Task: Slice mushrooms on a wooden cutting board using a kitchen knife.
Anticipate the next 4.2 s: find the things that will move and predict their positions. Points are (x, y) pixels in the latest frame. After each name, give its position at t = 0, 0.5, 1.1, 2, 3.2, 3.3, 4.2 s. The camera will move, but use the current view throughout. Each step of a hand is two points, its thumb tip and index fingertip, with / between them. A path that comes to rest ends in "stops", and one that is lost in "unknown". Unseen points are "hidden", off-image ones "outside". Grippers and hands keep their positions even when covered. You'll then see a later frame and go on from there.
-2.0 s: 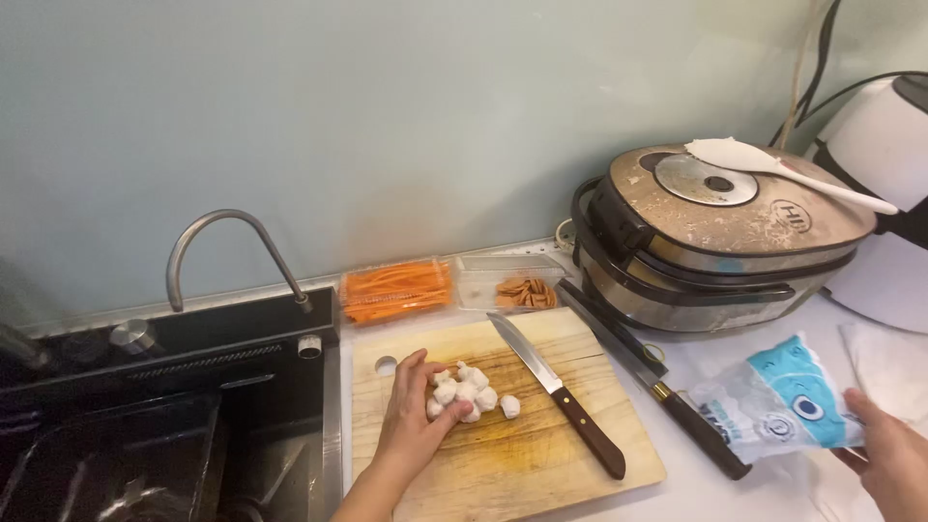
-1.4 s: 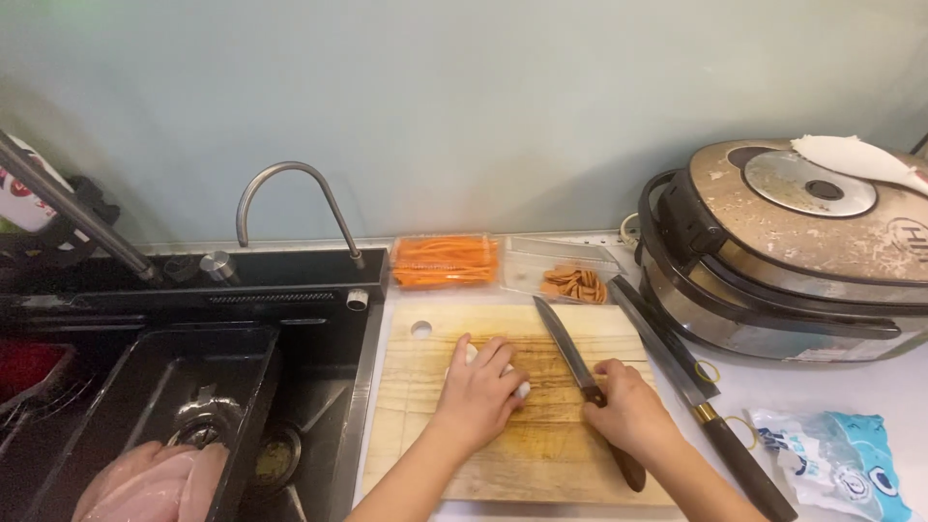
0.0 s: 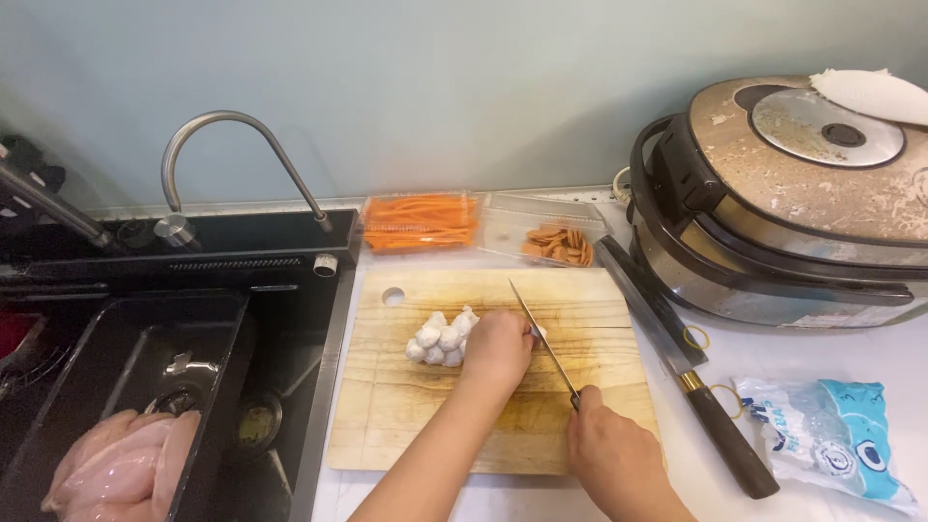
kitchen knife with brown wooden handle: (567, 386) (565, 389) (570, 400) (597, 409) (599, 409) (618, 417) (599, 376)
small white mushroom: (538, 334) (535, 332) (540, 328) (535, 337) (544, 334) (542, 337) (535, 314)
left hand: (529, 335)/(525, 337) (528, 334)/(517, 331) (511, 324)/(512, 321) (517, 336)/(507, 305) (545, 341)/(523, 319) (540, 333)/(517, 309) (538, 335)/(542, 332)
right hand: (570, 416)/(591, 416) (566, 416)/(585, 421) (574, 428)/(596, 436) (598, 441)/(616, 461) (610, 439)/(627, 445) (619, 434)/(635, 446) (594, 376)/(611, 349)

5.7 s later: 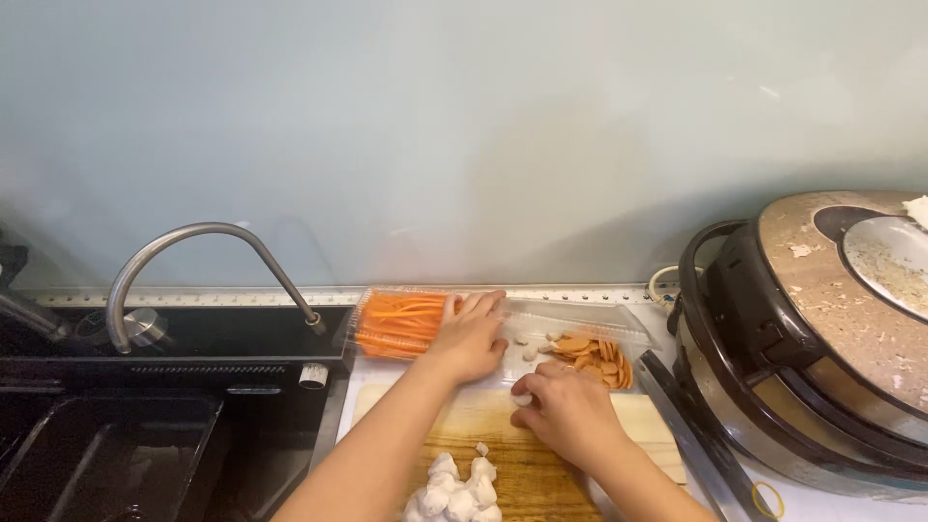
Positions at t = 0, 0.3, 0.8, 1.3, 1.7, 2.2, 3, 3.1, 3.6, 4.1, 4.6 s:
kitchen knife with brown wooden handle: (602, 497) (602, 497) (602, 497) (602, 497) (602, 497) (602, 497) (626, 502) (627, 490) (614, 479) (608, 462) (602, 502)
clear lidded box of carrot sticks: (413, 325) (411, 327) (412, 330) (412, 330) (412, 330) (419, 330) (425, 351) stops
clear lidded box of brown slices: (571, 348) (569, 346) (567, 355) (582, 374) (575, 373) (568, 350) (595, 374) stops
rice cooker: (834, 348) (834, 348) (834, 348) (880, 352) (891, 352) stops
cluster of white mushrooms: (455, 493) (455, 493) (455, 493) (455, 493) (455, 493) (455, 493) (466, 516) (466, 516) outside outside outside
small white mushroom: (522, 397) (530, 349) (548, 362) stops
small white mushroom: hidden hidden hidden hidden hidden hidden hidden hidden (481, 511) (533, 494) (567, 507)
left hand: (502, 344)/(507, 312) (502, 345)/(515, 300) (518, 347)/(497, 291) (524, 374)/(522, 311) (500, 395)/(522, 308) (525, 387)/(536, 300) (511, 509)/(487, 478) outside/(481, 498) outside/(482, 509) (533, 516)/(525, 485) (559, 505)/(549, 505)
right hand: (517, 419)/(519, 393) (530, 362)/(534, 340) (595, 398)/(590, 366) (679, 421)/(686, 361) (702, 422)/(697, 372) (551, 378)/(539, 344) outside outside outside outside outside

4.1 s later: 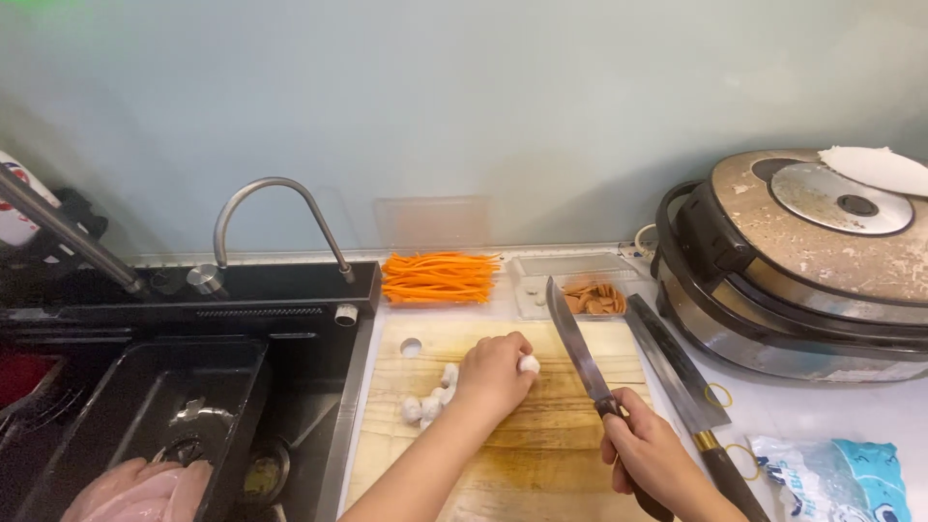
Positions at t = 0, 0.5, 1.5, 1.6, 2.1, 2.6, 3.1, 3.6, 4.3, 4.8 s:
kitchen knife with brown wooden handle: (602, 396) (598, 430) (582, 423) (601, 446) (607, 426) (586, 432) (589, 447) (624, 416) (607, 431) (664, 460)
small white mushroom: (529, 364) (556, 376) (554, 374) (554, 374) (545, 373) (545, 373) (546, 374) (562, 374) (565, 383) (561, 374)
left hand: (529, 378)/(523, 359) (550, 375)/(542, 376) (551, 378)/(541, 379) (547, 376)/(535, 362) (540, 374)/(528, 363) (539, 375)/(533, 377) (539, 375)/(532, 376) (555, 366)/(545, 367) (555, 369)/(548, 373) (548, 359)/(544, 363)
right hand: (602, 416)/(598, 416) (610, 463)/(620, 459) (587, 452)/(608, 463) (609, 480)/(629, 485) (610, 460)/(628, 478) (592, 462)/(610, 477) (596, 474)/(612, 484) (627, 442)/(646, 467) (613, 459)/(634, 466) (662, 483)/(682, 512)

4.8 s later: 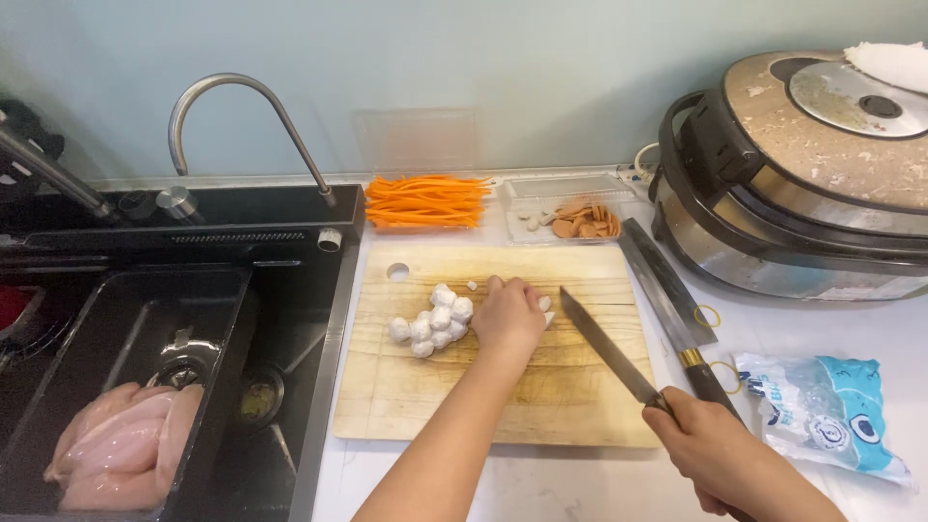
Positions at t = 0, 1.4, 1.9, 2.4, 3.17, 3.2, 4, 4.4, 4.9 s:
kitchen knife with brown wooden handle: (645, 393) (638, 355) (473, 298) (489, 291) (506, 283) (507, 283) (542, 301) (594, 314) (585, 378)
cluster of white mushrooms: (434, 320) (434, 320) (445, 317) (451, 314) (464, 300) (466, 300) (448, 317) (443, 308) (443, 308)
small white mushroom: (545, 309) (522, 216) hidden hidden hidden hidden hidden hidden hidden
small white mushroom: hidden hidden hidden hidden (486, 299) (487, 299) (534, 319) (540, 326) (542, 324)
left hand: (533, 295)/(529, 299) (517, 246)/(514, 233) (447, 340)/(448, 294) (442, 315)/(430, 281) (477, 321)/(472, 279) (476, 321)/(473, 282) (470, 321)/(476, 302) (540, 341)/(531, 318) (538, 329)/(532, 319)
right hand: (642, 407)/(661, 434) (635, 378)/(646, 375) (449, 333)/(472, 329) (470, 314)/(477, 308) (481, 304)/(483, 299) (482, 303)/(485, 300) (523, 326)/(535, 332) (590, 340)/(591, 335) (590, 406)/(605, 397)

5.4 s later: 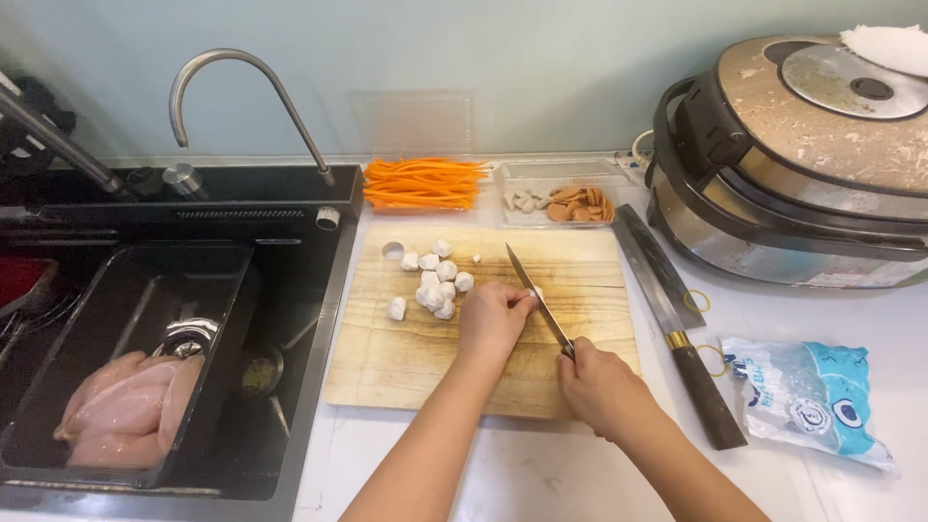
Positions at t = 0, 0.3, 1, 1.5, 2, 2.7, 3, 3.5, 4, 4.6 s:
kitchen knife with brown wooden handle: (563, 341) (597, 381) (580, 353) (565, 344) (625, 339) (598, 353) (597, 354) (635, 323) (623, 355) (607, 350)
small white mushroom: (534, 294) (539, 295) (534, 299) (533, 294) (549, 298) (555, 298) (557, 294) (574, 306) (538, 205) (523, 205)
left hand: (535, 298)/(526, 295) (524, 288)/(515, 286) (525, 295)/(518, 295) (535, 309)/(521, 300) (529, 296)/(521, 275) (555, 299)/(538, 301) (551, 296)/(537, 297) (580, 320)/(580, 297) (533, 212)/(531, 207) (480, 281)/(481, 263)
right hand: (561, 355)/(579, 375) (597, 396)/(615, 412) (580, 371)/(592, 391) (569, 360)/(583, 376) (616, 362)/(629, 389) (595, 373)/(614, 394) (599, 372)/(612, 388) (628, 338)/(638, 363) (613, 375)/(617, 375) (606, 373)/(612, 378)

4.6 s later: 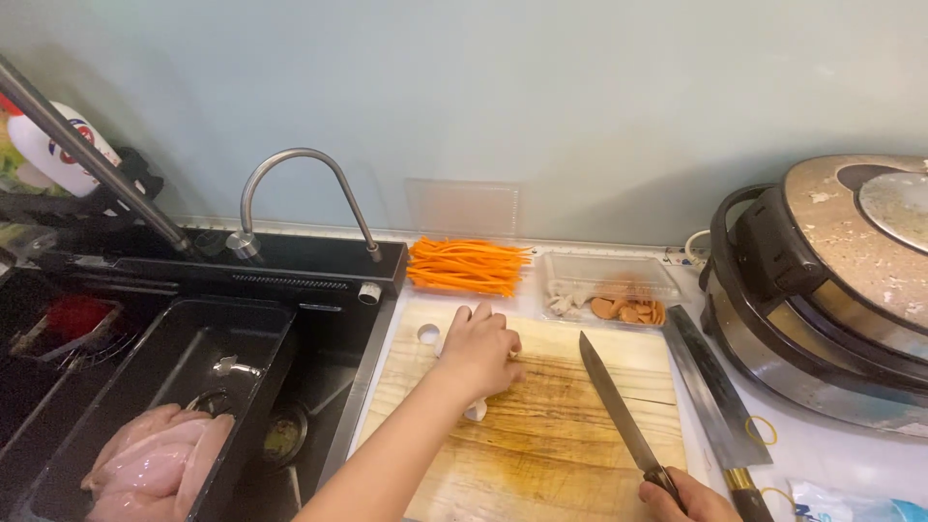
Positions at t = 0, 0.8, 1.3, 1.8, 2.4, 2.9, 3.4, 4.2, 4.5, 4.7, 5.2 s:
kitchen knife with brown wooden handle: (648, 463) (610, 483) (598, 468) (635, 499) (588, 483) (640, 504) (639, 494) (688, 482) (643, 435) (647, 431) (657, 442)
small white mushroom: hidden (561, 412) (565, 406) (548, 407) (544, 409) (551, 397) (574, 409) (566, 405) (566, 410) (586, 410) (565, 336)
left hand: (512, 379)/(514, 358) (560, 417)/(556, 406) (566, 411)/(554, 405) (540, 406)/(538, 399) (545, 408)/(537, 407) (536, 387)/(530, 386) (581, 407)/(566, 409) (548, 413)/(549, 389) (549, 404)/(550, 394) (600, 422)/(584, 388) (571, 343)/(575, 334)
right hand: (646, 491)/(653, 497) (608, 510)/(627, 521) (595, 487)/(612, 509) (627, 519)/outside (586, 502)/outside outside (635, 521)/outside (670, 503)/outside (637, 454)/(656, 474) (647, 456)/(664, 446) (657, 468)/(672, 449)

